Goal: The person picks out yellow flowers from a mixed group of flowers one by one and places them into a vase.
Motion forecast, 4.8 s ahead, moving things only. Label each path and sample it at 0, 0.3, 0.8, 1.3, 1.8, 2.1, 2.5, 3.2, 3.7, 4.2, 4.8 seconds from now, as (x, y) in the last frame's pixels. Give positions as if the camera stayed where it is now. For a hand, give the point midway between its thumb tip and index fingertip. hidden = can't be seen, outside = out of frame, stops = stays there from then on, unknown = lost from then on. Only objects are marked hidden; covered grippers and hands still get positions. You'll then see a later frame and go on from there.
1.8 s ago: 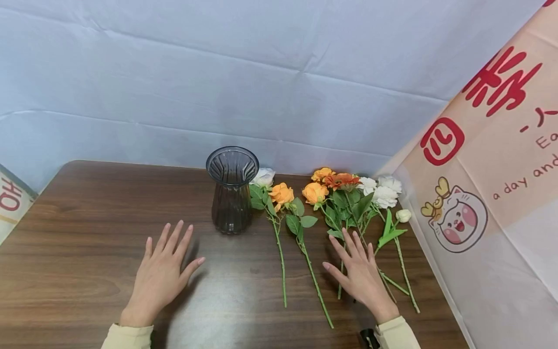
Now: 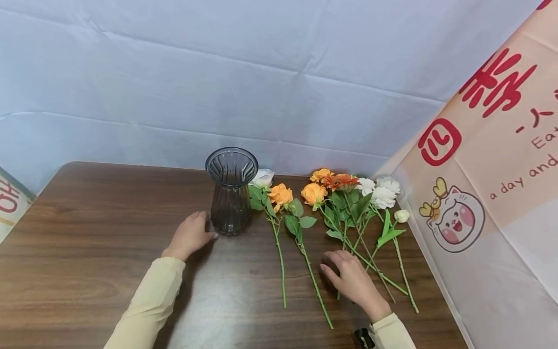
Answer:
right hand: (328, 261) (330, 262) (332, 261) (350, 251) (356, 249) (355, 249) (352, 244) (352, 240) stops

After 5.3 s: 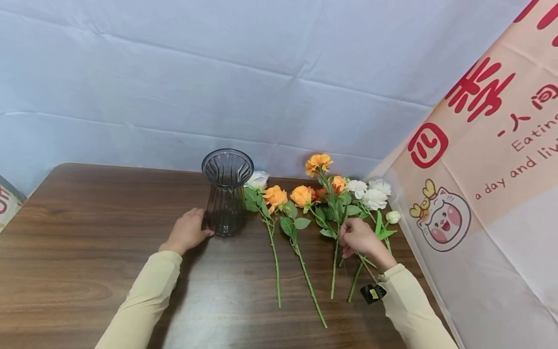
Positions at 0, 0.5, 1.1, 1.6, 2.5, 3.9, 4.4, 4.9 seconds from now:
yellow-orange carnation: (319, 166) (326, 159) (340, 153) (340, 154) (368, 163) (380, 168) (389, 160) (398, 157)
right hand: (348, 238) (350, 234) (346, 229) (343, 232) (334, 226) (330, 212) (328, 201) (331, 190)

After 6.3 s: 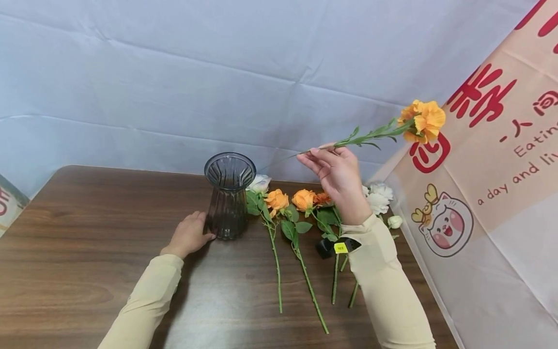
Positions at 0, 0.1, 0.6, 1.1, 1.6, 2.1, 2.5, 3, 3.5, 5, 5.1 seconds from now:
yellow-orange carnation: (421, 122) (419, 121) (409, 116) (393, 122) (383, 126) (377, 132) (377, 138) (377, 137) (369, 136) (329, 125) (319, 122)
right hand: (321, 150) (318, 151) (303, 158) (291, 163) (285, 167) (278, 170) (275, 172) (280, 169) (277, 169) (262, 179) (261, 180)

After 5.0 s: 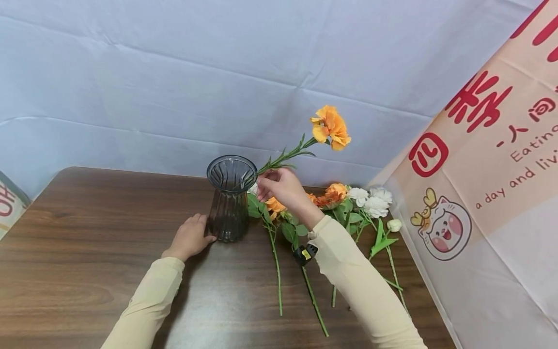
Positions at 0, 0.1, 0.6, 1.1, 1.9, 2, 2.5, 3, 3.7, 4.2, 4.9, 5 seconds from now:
yellow-orange carnation: (330, 129) (319, 126) (301, 135) (299, 126) stops
right hand: (263, 181) (263, 183) (265, 189) (280, 194) (317, 205) (321, 207) (342, 216) (358, 228) (364, 245) (361, 247) stops

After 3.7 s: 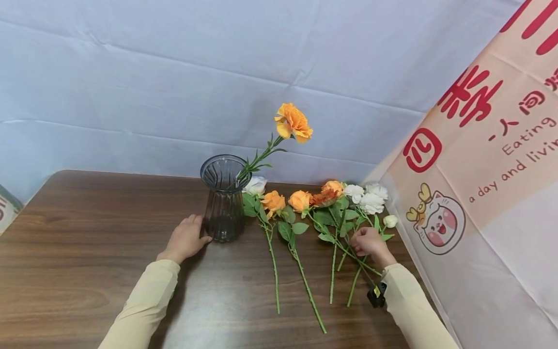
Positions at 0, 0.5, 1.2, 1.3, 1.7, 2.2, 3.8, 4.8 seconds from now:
dark orange sunflower: (323, 198) (323, 198) (323, 198) (323, 198) (323, 198) (325, 198) (335, 190) (341, 184)
right hand: (360, 241) (358, 244) (356, 245) (356, 244) (356, 244) (355, 246) (354, 243) (344, 237)

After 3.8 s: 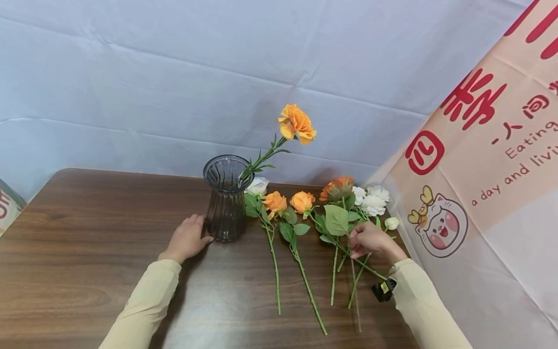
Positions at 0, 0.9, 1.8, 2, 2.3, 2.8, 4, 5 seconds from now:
dark orange sunflower: (337, 192) (344, 186) (347, 183) (350, 180) (355, 179) (366, 177) (384, 158) (387, 137)
right hand: (356, 244) (346, 239) (330, 230) (328, 227) (329, 223) (330, 217) (332, 191) (326, 168)

